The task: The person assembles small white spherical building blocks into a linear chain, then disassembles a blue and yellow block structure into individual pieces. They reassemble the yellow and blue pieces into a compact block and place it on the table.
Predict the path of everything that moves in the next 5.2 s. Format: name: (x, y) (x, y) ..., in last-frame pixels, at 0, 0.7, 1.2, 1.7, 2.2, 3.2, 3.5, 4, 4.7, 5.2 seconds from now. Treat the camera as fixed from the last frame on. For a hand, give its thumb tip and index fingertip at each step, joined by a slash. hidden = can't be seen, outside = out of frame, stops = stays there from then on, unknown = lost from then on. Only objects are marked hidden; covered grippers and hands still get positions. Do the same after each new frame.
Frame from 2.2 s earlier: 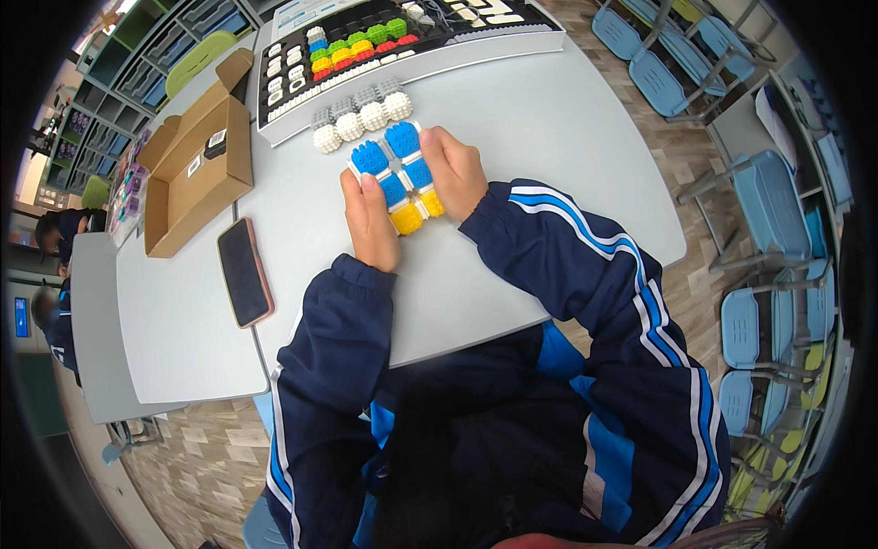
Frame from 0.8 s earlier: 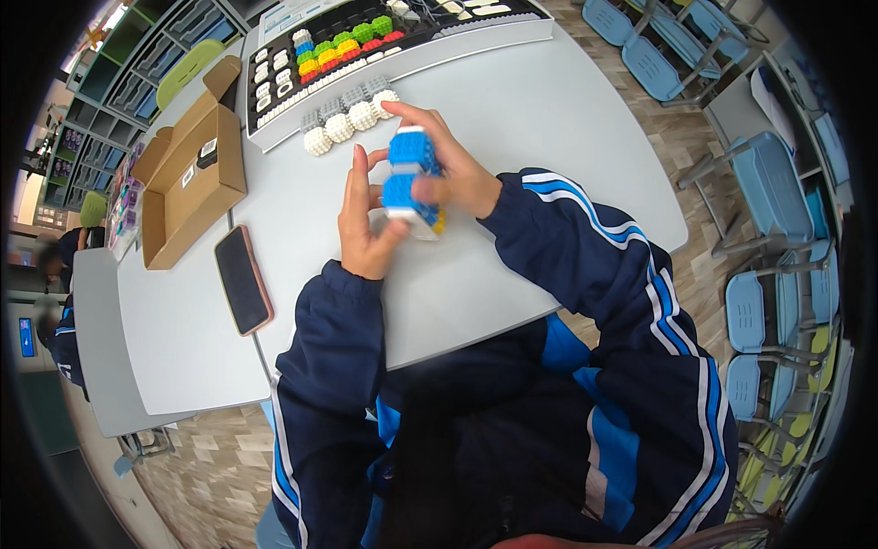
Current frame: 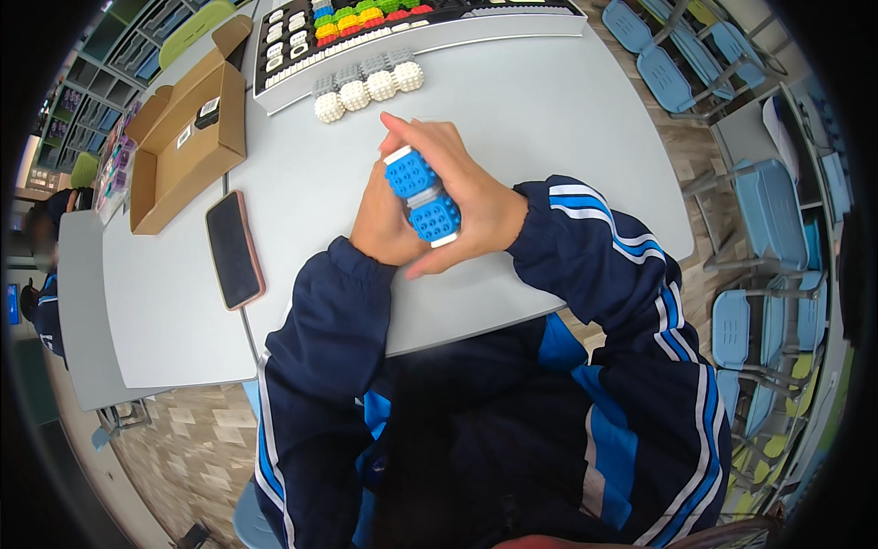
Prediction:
yellow two-block piece: hidden hidden hidden (434, 205) (426, 197) (431, 201) (430, 200) (423, 199) (386, 232) (347, 103)
long white connector plate: (443, 242) (456, 276) (464, 243) (494, 171) (448, 136) (466, 125) (466, 124) (497, 111) (490, 168) (490, 168)
long white connector plate: (398, 154) (423, 185) (401, 154) (390, 156) (351, 158) (363, 157) (362, 155) (348, 152) (378, 175) (405, 78)
blue studded block: (435, 220) (447, 254) (442, 219) (454, 124) (404, 117) (414, 119) (413, 120) (406, 118) (450, 169) (429, 149)
blue studded block: (410, 176) (431, 207) (414, 174) (410, 120) (367, 138) (380, 139) (378, 138) (365, 138) (417, 151) (441, 110)
blue studded block with white connector: hidden hidden hidden (453, 168) (424, 153) (432, 154) (429, 154) (425, 157) (427, 205) (387, 136)
blue studded block with white connector: hidden hidden hidden (409, 164) (390, 174) (403, 176) (402, 174) (388, 176) (393, 186) (400, 95)
left hand: (457, 222)/(441, 164) (455, 228)/(437, 178) (448, 215)/(412, 158) (435, 173)/(395, 139) (361, 160)/(385, 140) (377, 165)/(392, 146) (380, 160)/(395, 149) (356, 162)/(379, 141) (342, 137)/(421, 165) (277, 141)/(369, 125)
right hand: (412, 267)/(384, 138) (424, 258)/(412, 181) (415, 248)/(400, 150) (474, 101)/(436, 110) (439, 114)/(421, 134) (437, 115)/(426, 127) (438, 113)/(427, 129) (484, 82)/(456, 98) (438, 108)/(419, 123) (451, 101)/(444, 93)

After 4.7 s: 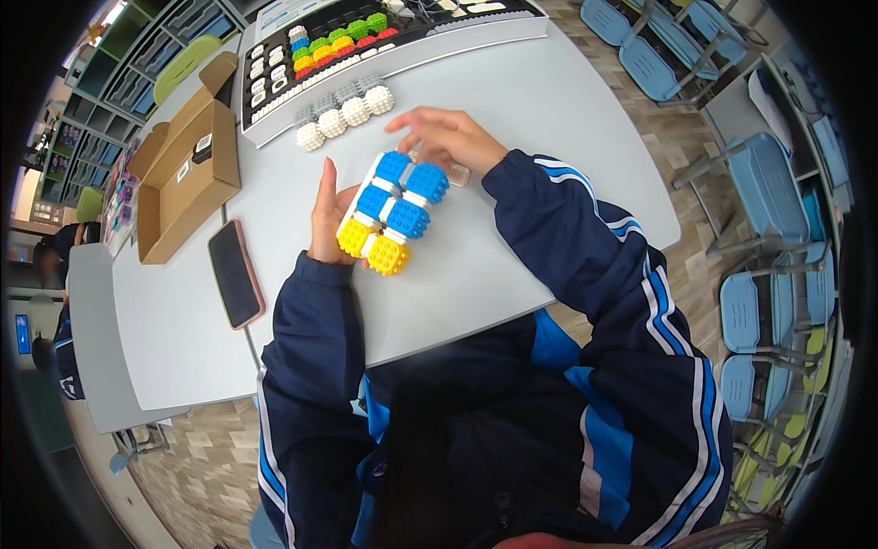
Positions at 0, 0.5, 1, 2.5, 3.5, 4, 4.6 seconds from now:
yellow two-block piece: (372, 247) (321, 132) (321, 157) (368, 165) (359, 166) (332, 158) (321, 143)
long white connector plate: (359, 195) (371, 102) (368, 159) (402, 145) (427, 145) (450, 124) (473, 108)
blue studded block: (427, 183) (401, 166) (359, 221) (400, 233) (396, 232) (365, 231) (346, 221)
blue studded block: (394, 169) (408, 128) (383, 200) (422, 216) (421, 210) (394, 210) (365, 197)
blue studded block with white connector: (407, 218) (361, 158) (339, 196) (381, 205) (373, 209) (344, 204) (326, 189)
blue studded block with white connector: (375, 203) (369, 119) (359, 173) (406, 185) (400, 184) (366, 180) (345, 165)
left hand: (322, 163)/(399, 182) (265, 172)/(348, 149) (314, 165)/(343, 154) (352, 176)/(377, 170) (358, 176)/(374, 167) (300, 181)/(349, 156) (300, 174)/(335, 139)
right hand: (406, 127)/(393, 142) (415, 119)/(410, 112) (380, 173)/(390, 156) (406, 143)/(396, 161) (422, 127)/(404, 150) (459, 86)/(426, 110) (488, 67)/(440, 90)

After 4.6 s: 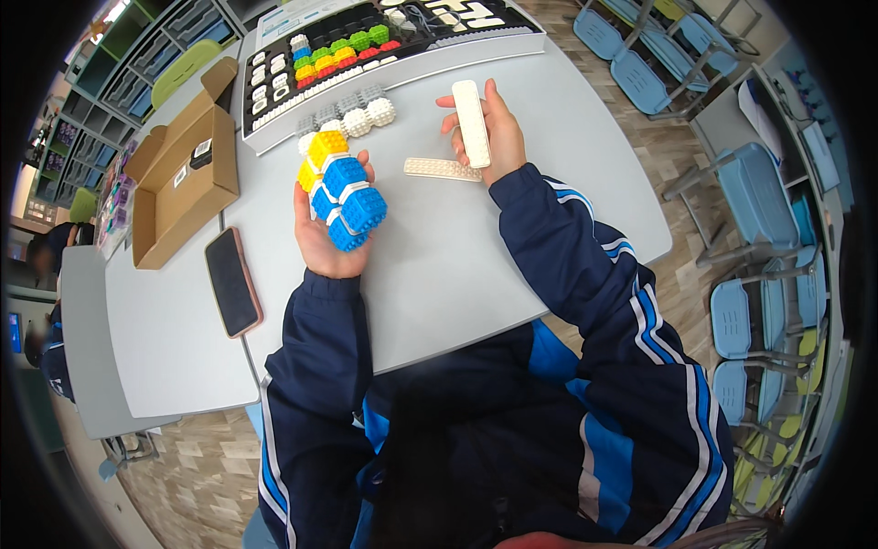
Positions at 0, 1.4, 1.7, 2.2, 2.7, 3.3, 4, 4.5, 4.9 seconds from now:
yellow two-block piece: (321, 155) (364, 188) (364, 179) (357, 164) (362, 163) (363, 165) (368, 176) (373, 168) (368, 173)
long white connector plate: (442, 169) (442, 169) (442, 169) (445, 159) (465, 154) (495, 48) (510, 12) (504, 10) hidden
long white connector plate: (471, 124) (494, 12) hidden hidden hidden hidden hidden hidden hidden
blue studded block: (344, 233) (375, 255) (377, 249) (377, 230) (380, 233) (381, 234) (382, 246) (389, 238) (384, 244)
blue studded block: (364, 210) (410, 242) (411, 234) (407, 210) (411, 214) (412, 216) (415, 229) (422, 220) (417, 227)
blue studded block with white connector: (325, 200) (361, 226) (361, 218) (359, 201) (362, 202) (364, 205) (366, 216) (371, 207) (370, 214)
blue studded block with white connector: (344, 177) (392, 213) (394, 201) (387, 179) (393, 182) (394, 185) (398, 198) (405, 189) (401, 197)
left hand: (299, 185)/(336, 151) (325, 200)/(379, 186) (327, 192)/(378, 178) (325, 182)/(374, 163) (329, 181)/(379, 165) (330, 180)/(380, 166) (332, 188)/(384, 175) (335, 181)/(386, 168) (341, 187)/(373, 174)
right hand: (487, 84)/(439, 105) (500, 9)/(509, 6) (476, 52)/(474, 39) (477, 167)/(477, 156) (487, 152)/(489, 140) (502, 65)/(519, 52) (509, 4)/(523, 4) (508, 6)/outside (411, 172)/(407, 162)

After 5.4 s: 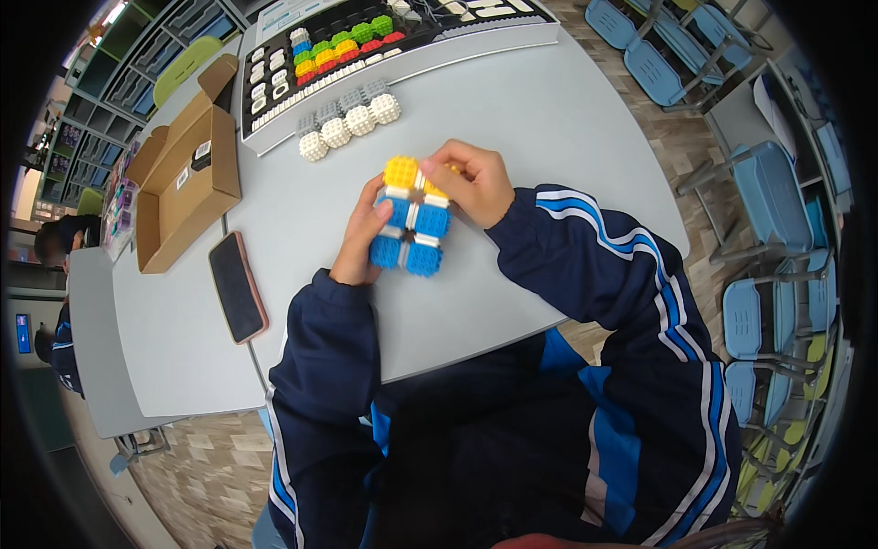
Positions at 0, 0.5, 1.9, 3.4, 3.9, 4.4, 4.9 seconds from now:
yellow two-block piece: (418, 176) (431, 177) (436, 181) (415, 151) stops
blue studded block: (386, 251) (354, 194) (364, 192) (344, 186) (318, 192) (335, 188) (355, 201)
blue studded block: (424, 258) (377, 227) (383, 227) (356, 207) (345, 217) (360, 218) (385, 231)
blue studded block with white connector: (395, 213) (390, 176) (400, 174) (376, 165) (348, 165) (368, 168) (397, 178)
blue studded block with white connector: (432, 221) (407, 212) (417, 211) (392, 198) (369, 194) (388, 202) (408, 221)
left hand: (378, 197)/(398, 173) (348, 187)/(377, 188) (345, 188)/(383, 193) (385, 170)/(361, 176) (332, 173)/(343, 173) (310, 184)/(359, 179) (353, 194)/(372, 188)
right hand: (423, 168)/(424, 166) (430, 147)/(430, 159) (431, 131)/(416, 164) (396, 144)/(419, 137) (400, 155)/(424, 126) (405, 160)/(419, 117) (392, 181)/(397, 180)

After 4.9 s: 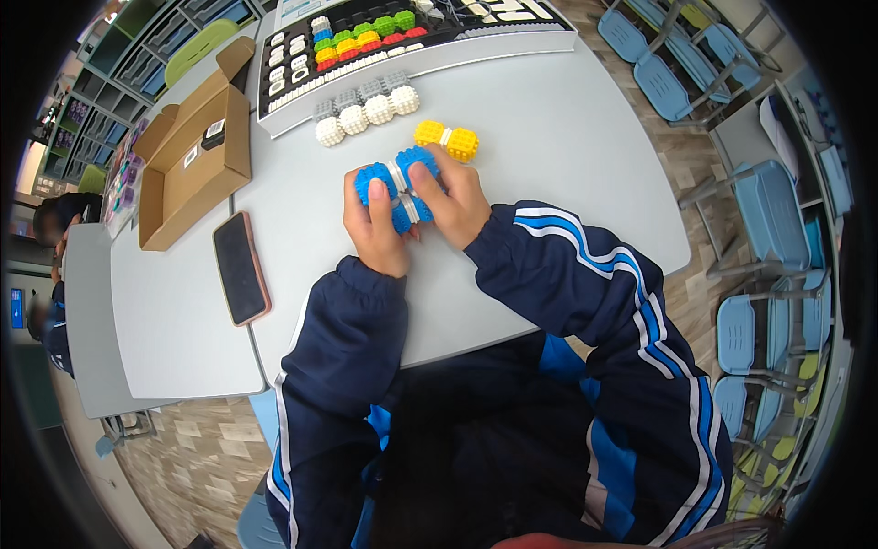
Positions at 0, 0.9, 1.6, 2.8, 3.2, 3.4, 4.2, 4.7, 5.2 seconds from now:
blue studded block: (375, 184) (381, 181) (358, 173) (367, 174) stops
blue studded block: (399, 218) (404, 214) (376, 209) (370, 207) hidden hidden hidden hidden hidden
blue studded block with white connector: (416, 166) (418, 166) (459, 130) (400, 133) (400, 196) (391, 206) (392, 213) (366, 200) (407, 189)
blue studded block with white connector: (423, 209) (431, 205) (466, 172) (441, 157) (440, 198) (434, 204) (439, 209) (480, 156) (446, 157)
left hand: (372, 178)/(389, 175) (376, 172)/(397, 179) (326, 171)/(376, 174) (346, 161)/(344, 159) (400, 186)/(395, 199) (402, 191)/(393, 199) (403, 193)/(399, 206) (356, 184)/(369, 186) (434, 209)/(403, 172)
right hand: (412, 168)/(414, 169) (410, 148)/(403, 165) (478, 103)/(444, 134) (424, 153)/(417, 154) (417, 186)/(418, 195) (412, 185)/(414, 196) (418, 172)/(422, 206) (466, 118)/(456, 147) (417, 172)/(433, 144)

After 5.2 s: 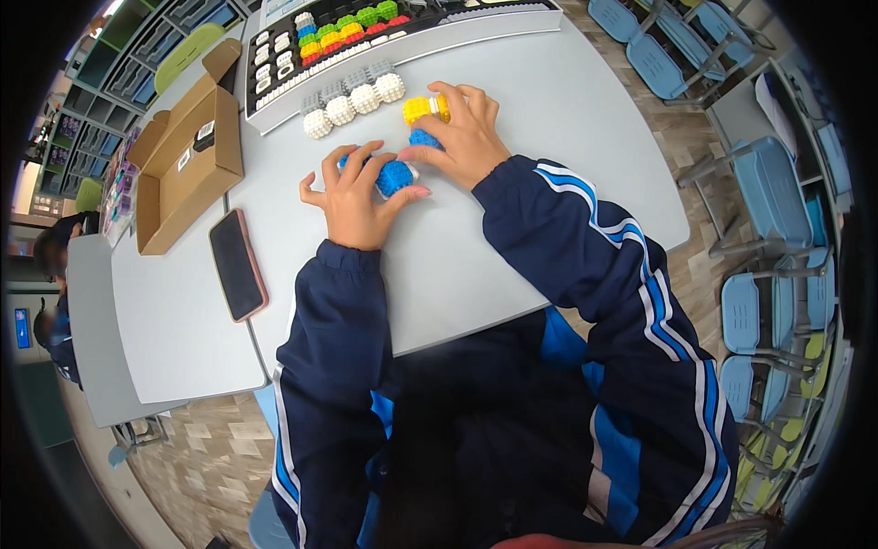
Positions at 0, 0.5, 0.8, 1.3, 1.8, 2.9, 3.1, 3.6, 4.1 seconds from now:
blue studded block: (353, 163) (353, 163) (356, 160) (365, 154) (427, 191) (422, 180) (417, 180) (410, 189) (478, 86)
blue studded block: hidden hidden (339, 184) (333, 180) (388, 221) (388, 200) (378, 201) (384, 206) (342, 169)
blue studded block with white connector: (395, 177) (383, 175) (389, 165) (396, 132) stops
left hand: (422, 195)/(389, 160) (413, 192)/(374, 140) (385, 190)/(336, 136) (362, 170)/(346, 166) (409, 207)/(397, 197) (390, 177)/(398, 171) (381, 175)/(393, 177) (365, 176)/(392, 192) (334, 159)/(339, 158)
right hand: (403, 158)/(417, 130) (397, 177)/(389, 146) (397, 178)/(394, 148) (394, 165)/(394, 130) (395, 180)/(410, 199) (406, 155)/(409, 176) (398, 161)/(406, 182) (396, 154)/(406, 190) (461, 68)/(465, 79)

